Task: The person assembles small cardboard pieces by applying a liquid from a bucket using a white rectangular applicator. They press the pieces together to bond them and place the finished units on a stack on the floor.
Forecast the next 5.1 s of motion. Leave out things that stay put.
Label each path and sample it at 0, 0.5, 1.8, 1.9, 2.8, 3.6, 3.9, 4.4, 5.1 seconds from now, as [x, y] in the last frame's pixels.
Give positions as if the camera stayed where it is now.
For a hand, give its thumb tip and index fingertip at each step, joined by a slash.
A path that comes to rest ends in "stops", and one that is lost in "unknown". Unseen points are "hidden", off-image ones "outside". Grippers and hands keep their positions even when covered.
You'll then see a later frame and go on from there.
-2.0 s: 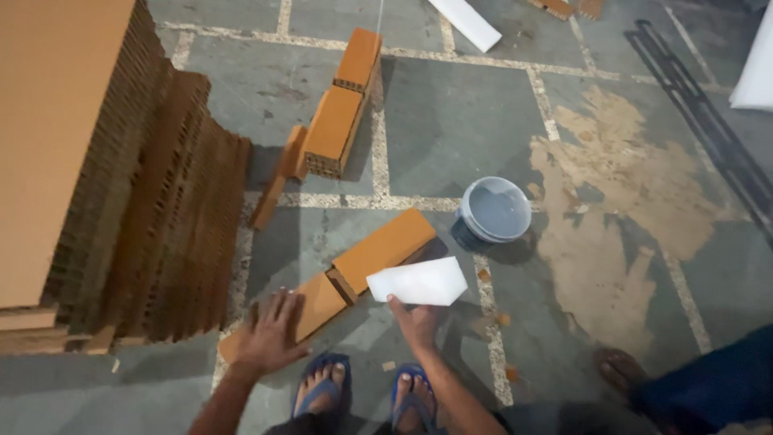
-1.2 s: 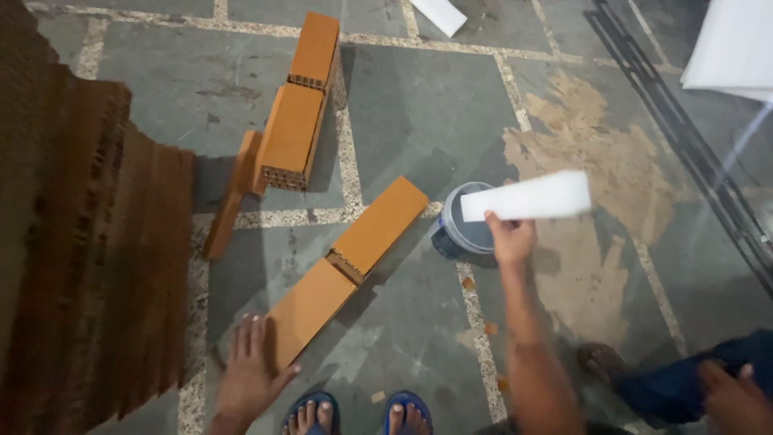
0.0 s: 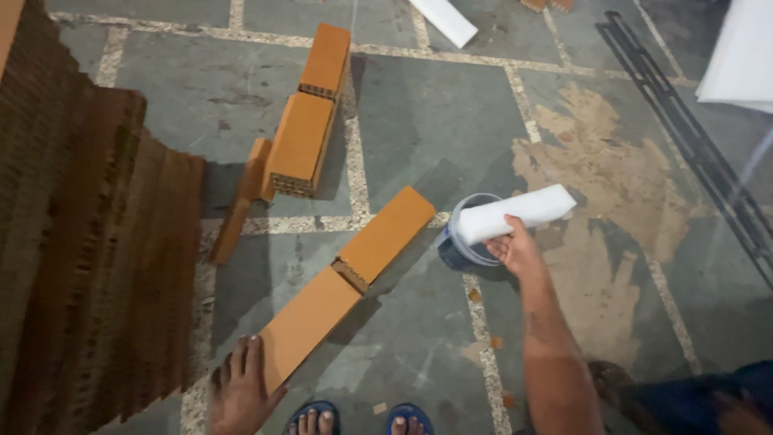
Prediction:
white foam applicator strip: [517, 213] [388, 243] [323, 312] [358, 283] [370, 294] [510, 203] [536, 218] [481, 208] [305, 321]
long notched honeycomb cardboard block: [345, 278] [357, 266] [353, 259] [352, 261] [360, 261] [361, 268] [360, 269] [357, 263] [357, 261]
left hand: [284, 389]/[252, 335] [307, 380]/[255, 328] [301, 371]/[257, 333] stops
right hand: [507, 217]/[494, 223] [363, 275]/[372, 258] [310, 345]/[310, 324] [335, 317]/[335, 301] [355, 324]/[363, 302] [491, 228]/[506, 226] [519, 217]/[510, 222] [472, 228]/[463, 228] [293, 358]/[298, 339]

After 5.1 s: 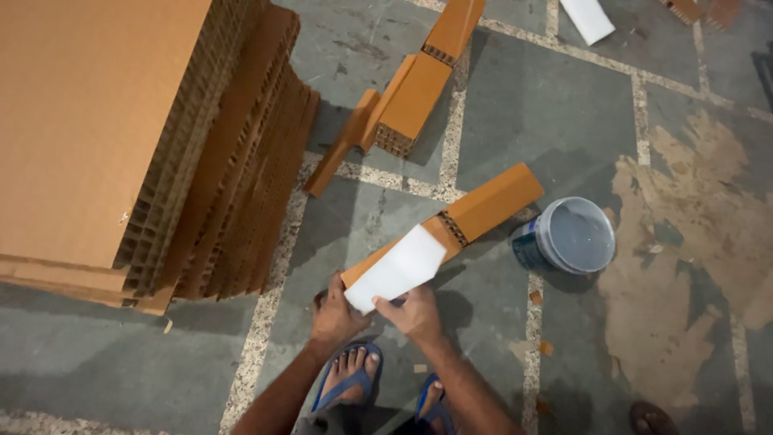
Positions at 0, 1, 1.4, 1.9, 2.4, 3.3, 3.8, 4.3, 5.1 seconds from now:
white foam applicator strip: [396, 268] [452, 209] [395, 234] [369, 280] [471, 244] [387, 302] [501, 223] [423, 278] [406, 256]
right hand: [379, 297]/[385, 282] [429, 238]/[439, 228] [383, 267]/[389, 251] [369, 302]/[360, 275] [442, 276]/[441, 255] [391, 332]/[383, 299] [468, 250]/[475, 241] [401, 305]/[407, 288] [395, 280]/[397, 260]

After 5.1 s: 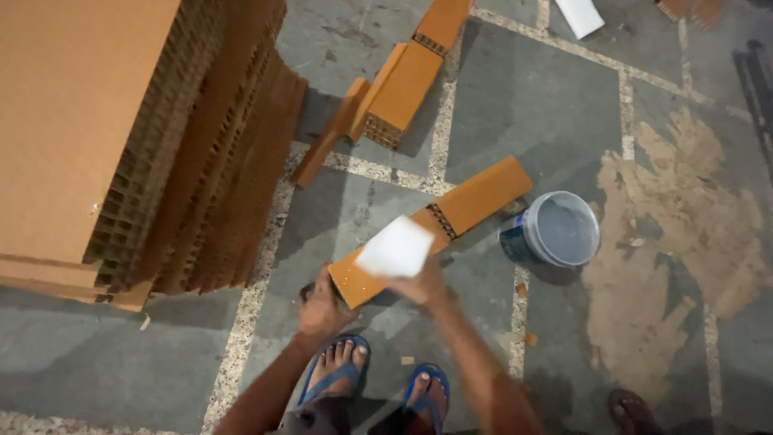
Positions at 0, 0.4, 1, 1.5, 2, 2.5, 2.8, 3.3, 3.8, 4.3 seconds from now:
white foam applicator strip: [395, 248] [471, 213] [489, 232] [442, 274] [585, 265] [459, 228] [378, 327] [456, 243] [386, 247] [354, 241]
long notched honeycomb cardboard block: [435, 225] [432, 228] [431, 225] [437, 230] [434, 231] [416, 220] stops
left hand: [360, 309]/[330, 262] [358, 311]/[328, 262] [357, 307]/[327, 262] [355, 313]/[325, 264] [350, 312]/[328, 269] [343, 305]/[312, 261] [343, 300]/[310, 258] [345, 299]/[310, 256] [344, 302]/[310, 256] [345, 306]/[313, 260]
right hand: [384, 272]/[386, 252] [441, 243]/[441, 234] [448, 259]/[454, 247] [414, 300]/[419, 280] [536, 266]/[547, 249] [427, 257]/[434, 243] [364, 327]/[363, 304] [425, 264]/[429, 249] [369, 286]/[368, 270] [338, 279]/[341, 260]

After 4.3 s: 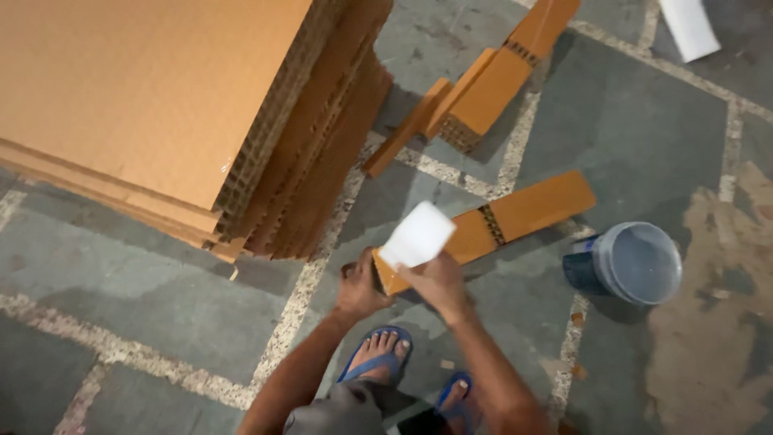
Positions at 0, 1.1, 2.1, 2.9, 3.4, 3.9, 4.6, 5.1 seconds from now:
white foam applicator strip: [418, 237] [713, 278] [731, 311] [647, 226] hidden hidden [725, 293] [758, 267]
long notched honeycomb cardboard block: [487, 227] [529, 240] [510, 209] [625, 78] stops
long notched honeycomb cardboard block: hidden hidden hidden hidden outside outside outside [463, 243]
left hand: [393, 299]/[371, 249] [399, 288]/[382, 249] [396, 291]/[367, 248] [394, 309]/[390, 261] outside outside/[135, 434] [410, 362]/[345, 211] [382, 295]/[335, 229]
right hand: [398, 270]/[402, 253] [657, 271]/[696, 275] [683, 295]/[707, 300] [641, 263]/[663, 264] unknown

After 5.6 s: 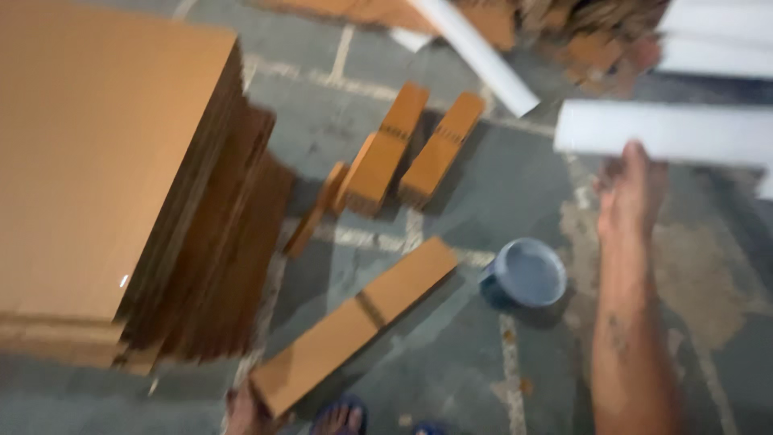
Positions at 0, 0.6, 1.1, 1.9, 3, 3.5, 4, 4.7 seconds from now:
white foam applicator strip: [667, 132] [593, 283] [592, 289] [567, 270] [580, 265] [590, 260] [587, 267] [585, 272]
long notched honeycomb cardboard block: [362, 317] [372, 316] [331, 354] [334, 375] [326, 364] [329, 358] [330, 355] [326, 352]
left hand: [290, 400]/[247, 357] [339, 377]/[328, 324] [290, 424]/[285, 360] outside/[283, 396] [430, 327]/[422, 283] stops
right hand: [632, 149]/[642, 139] [556, 283]/[578, 280] [555, 294]/[583, 290] [563, 280]/[588, 268] [548, 275]/[587, 269] [559, 274]/[585, 268] [560, 280]/[587, 279] [565, 369]/[569, 371]

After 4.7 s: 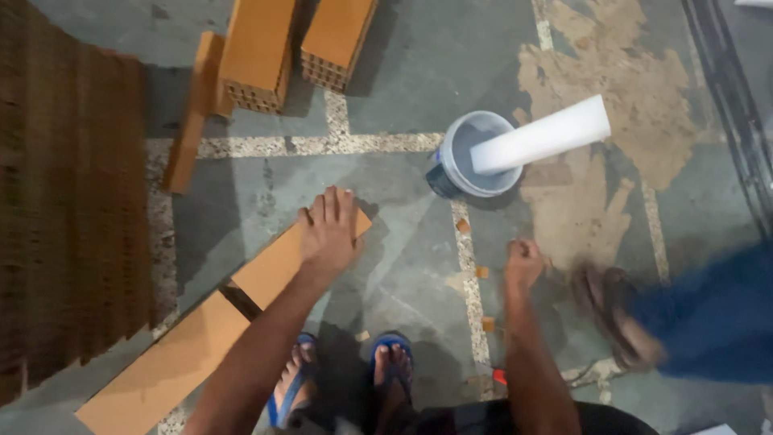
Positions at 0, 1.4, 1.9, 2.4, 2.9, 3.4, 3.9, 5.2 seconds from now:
long notched honeycomb cardboard block: [237, 306] [237, 305] [238, 304] [236, 306] [234, 309] [240, 310] [209, 332] [221, 334]
small brown cardboard scrap: [482, 273] [489, 161] [474, 154] [464, 159] [467, 165] [469, 161] [407, 219] [344, 258]
left hand: [359, 239]/[345, 190] [355, 244]/[347, 193] [355, 243]/[349, 192] [354, 244]/[346, 192] [354, 245]/[344, 193] [343, 264]/[322, 212] [326, 312]/[321, 276] [338, 332]/[321, 280]
right hand: [516, 237]/[520, 238] [498, 170]/[501, 162] [483, 157]/[482, 153] [468, 160]/[467, 160] [480, 166]/[478, 165] [479, 162]/[478, 162] [423, 214]/[418, 213] [369, 258]/[353, 250]

